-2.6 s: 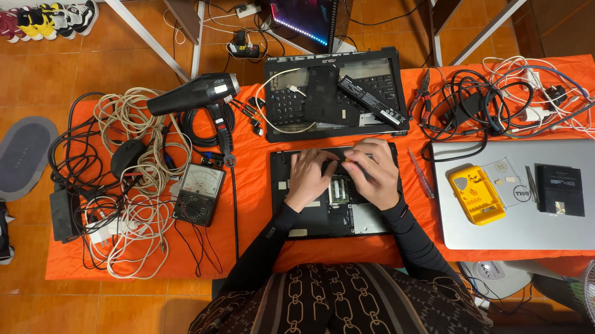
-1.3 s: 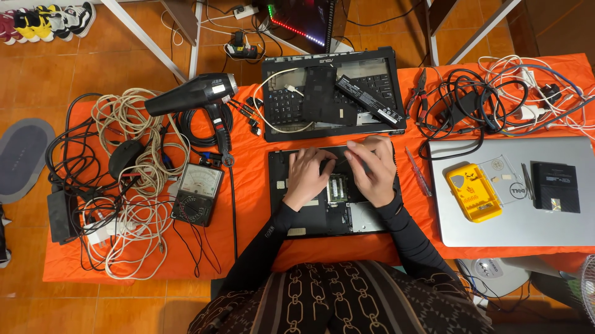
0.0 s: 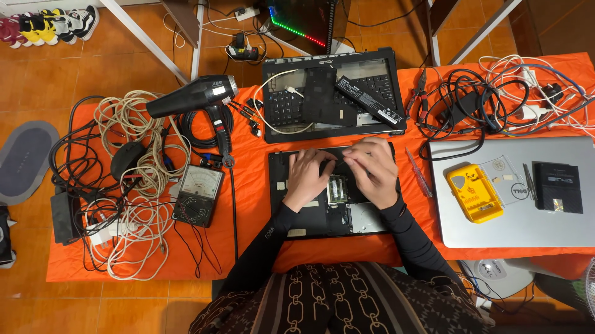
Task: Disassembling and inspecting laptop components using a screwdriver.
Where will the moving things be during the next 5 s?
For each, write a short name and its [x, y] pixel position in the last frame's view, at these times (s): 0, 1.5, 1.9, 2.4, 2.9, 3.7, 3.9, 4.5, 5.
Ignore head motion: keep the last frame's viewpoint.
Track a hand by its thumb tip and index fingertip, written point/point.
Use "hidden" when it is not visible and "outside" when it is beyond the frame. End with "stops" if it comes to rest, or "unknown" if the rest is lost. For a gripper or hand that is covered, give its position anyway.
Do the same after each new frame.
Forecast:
yellow-handled screwdriver: [348, 155] [500, 225] [504, 223] [516, 208] [528, 204] [531, 216] [534, 217] [541, 218] [544, 213]
right hand: [346, 155]/[348, 151] [533, 235]/[571, 230] [547, 240]/[568, 232] [560, 229]/[578, 222] [571, 228]/[589, 223] [573, 243]/[580, 237] [573, 244]/[579, 240] [584, 244]/[575, 239] [584, 241]/[569, 231]

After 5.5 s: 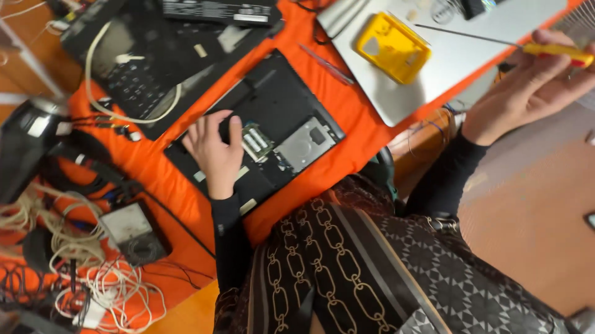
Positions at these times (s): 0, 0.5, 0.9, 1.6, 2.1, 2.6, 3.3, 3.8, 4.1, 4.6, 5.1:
yellow-handled screwdriver: [514, 45] [503, 47] [466, 59] [453, 63] [454, 59] [454, 51] [433, 65] [380, 99] [376, 101] [374, 101] [357, 96]
left hand: [239, 119]/[231, 114] [212, 125]/[209, 117] [224, 173]/[204, 164] [228, 178]/[209, 166] [231, 177]/[212, 166] [230, 177]/[211, 167] [229, 173]/[207, 163] stops
right hand: [560, 62]/[594, 44] [545, 66]/[551, 56] [493, 81]/[499, 77] [480, 79]/[484, 78] [481, 73]/[485, 73] [483, 66]/[487, 63] [468, 82]/[471, 77] [410, 110]/[417, 100] [402, 109]/[410, 101] [396, 108]/[406, 100] [377, 100]/[386, 91]

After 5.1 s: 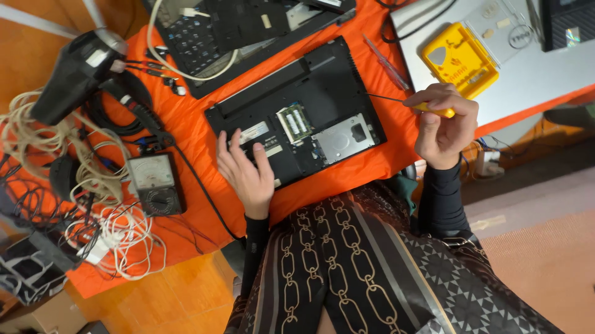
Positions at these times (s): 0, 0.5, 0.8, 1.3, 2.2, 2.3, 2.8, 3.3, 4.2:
yellow-handled screwdriver: [413, 104] [388, 85] [389, 72] [391, 25] [393, 38] [395, 38] [397, 38] stops
left hand: [259, 145]/[239, 131] [260, 146]/[239, 132] [260, 143]/[237, 128] [233, 94]/[221, 78] [244, 97]/[241, 89] stops
right hand: [433, 112]/[444, 106] [388, 78]/[390, 68] [381, 65]/[397, 45] [386, 18]/outside [410, 24]/outside [410, 22]/outside [413, 20]/outside stops

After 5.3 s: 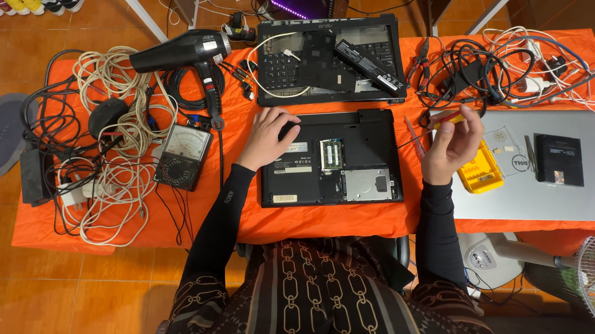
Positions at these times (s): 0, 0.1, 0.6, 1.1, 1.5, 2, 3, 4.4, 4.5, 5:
yellow-handled screwdriver: [433, 128] [433, 128] [429, 134] [432, 135] [430, 138] [427, 139] stops
right hand: [447, 120]/[461, 110] [445, 121]/[462, 105] [435, 123]/[451, 113] [428, 134]/[447, 124] [432, 136]/[450, 127] [434, 132]/[453, 122] [431, 131]/[446, 121] [426, 134]/[436, 127] [426, 134]/[437, 125] [431, 134]/[442, 121]

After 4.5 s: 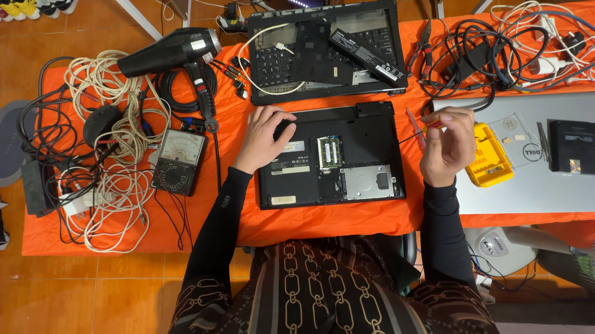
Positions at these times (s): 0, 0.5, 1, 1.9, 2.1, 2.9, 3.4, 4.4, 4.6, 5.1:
yellow-handled screwdriver: [424, 130] [426, 128] [423, 129] [427, 129] [426, 91] [416, 120] [419, 138] stops
left hand: [293, 127]/[292, 120] [293, 127]/[292, 120] [293, 127]/[293, 120] [301, 138]/[295, 122] [348, 171]/[343, 147] [395, 190]/[383, 151] [397, 196]/[379, 156] [398, 203]/[380, 159] stops
right hand: [429, 124]/[440, 113] [435, 123]/[446, 108] [432, 123]/[440, 112] [433, 125]/[438, 110] [420, 96]/[427, 85] [412, 129]/[419, 120] [414, 142]/[428, 134] [419, 133]/[425, 127] [421, 135]/[429, 128] [426, 134]/[434, 125]

